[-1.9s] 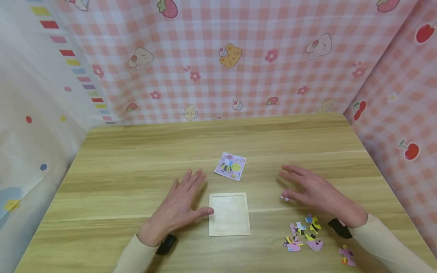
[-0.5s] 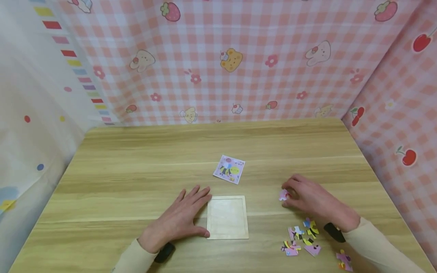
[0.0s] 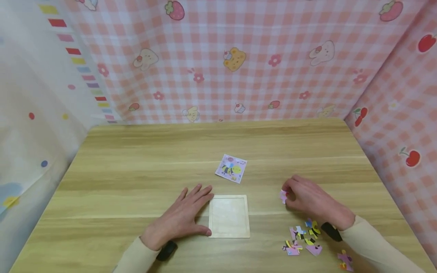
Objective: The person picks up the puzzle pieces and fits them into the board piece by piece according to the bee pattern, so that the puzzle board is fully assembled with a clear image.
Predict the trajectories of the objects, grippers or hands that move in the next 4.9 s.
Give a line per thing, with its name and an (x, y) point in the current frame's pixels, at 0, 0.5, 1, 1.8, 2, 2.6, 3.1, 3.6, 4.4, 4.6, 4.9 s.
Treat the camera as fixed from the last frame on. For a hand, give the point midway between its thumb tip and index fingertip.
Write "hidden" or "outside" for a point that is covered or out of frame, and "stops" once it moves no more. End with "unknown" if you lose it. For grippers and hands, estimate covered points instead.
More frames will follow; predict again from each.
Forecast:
pink corner puzzle piece with red flower part: (283, 196) (272, 192) (246, 194) (219, 200) (216, 201) (213, 206) (213, 208) (228, 209) stops
right hand: (282, 193) (271, 191) (247, 193) (224, 199) (221, 199) (218, 202) (217, 203) (222, 198) (264, 187) (277, 184) (295, 181)

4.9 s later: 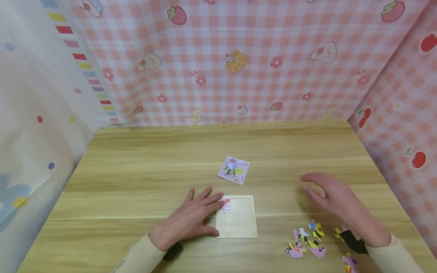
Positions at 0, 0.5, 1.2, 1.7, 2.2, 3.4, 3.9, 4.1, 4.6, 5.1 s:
pink edge puzzle piece with blue patch: (321, 199) (321, 199) (321, 199) (320, 200) (318, 196) (294, 187) (279, 189) (273, 190) (260, 194) (247, 199)
right hand: (298, 183) (314, 185) (315, 198) (313, 200) (313, 195) (288, 185) (274, 188) (270, 190) (258, 195) (248, 200)

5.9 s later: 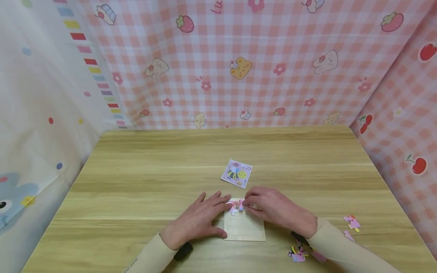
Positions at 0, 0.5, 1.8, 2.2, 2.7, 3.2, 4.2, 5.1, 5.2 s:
right hand: (243, 205) (242, 206) (248, 203) (261, 191) (289, 187) (318, 193) (349, 212) (342, 218) (343, 219)

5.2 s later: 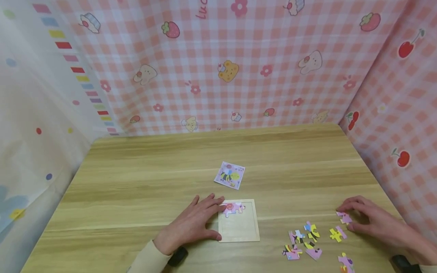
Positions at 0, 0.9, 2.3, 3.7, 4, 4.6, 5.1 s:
pink corner puzzle piece with yellow tab: (345, 218) (350, 217) (317, 203) (273, 200) (263, 201) (252, 204) (246, 206)
right hand: (335, 215) (340, 210) (313, 196) (270, 193) (261, 193) (250, 194) (246, 196)

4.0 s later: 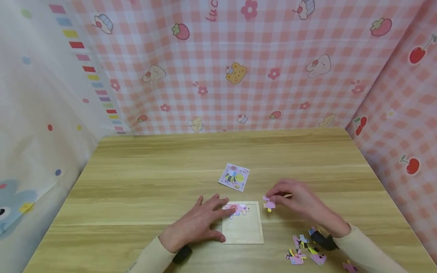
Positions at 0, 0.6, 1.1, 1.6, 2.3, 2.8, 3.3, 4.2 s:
pink corner puzzle piece with yellow tab: (269, 203) (258, 206) (251, 208) stops
right hand: (266, 196) (255, 197) (250, 198) (249, 199) (249, 201) (250, 207) (251, 211) (251, 212)

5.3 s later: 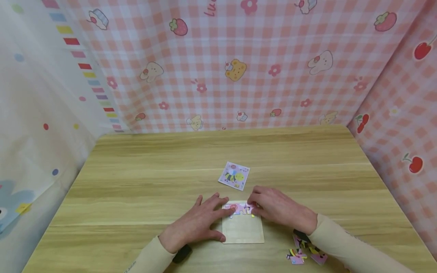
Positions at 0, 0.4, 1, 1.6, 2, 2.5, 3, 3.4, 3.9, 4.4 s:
right hand: (248, 205) (247, 206) (247, 206) (250, 205) (249, 206) (253, 198) (270, 196) (284, 201) (290, 213) (290, 226)

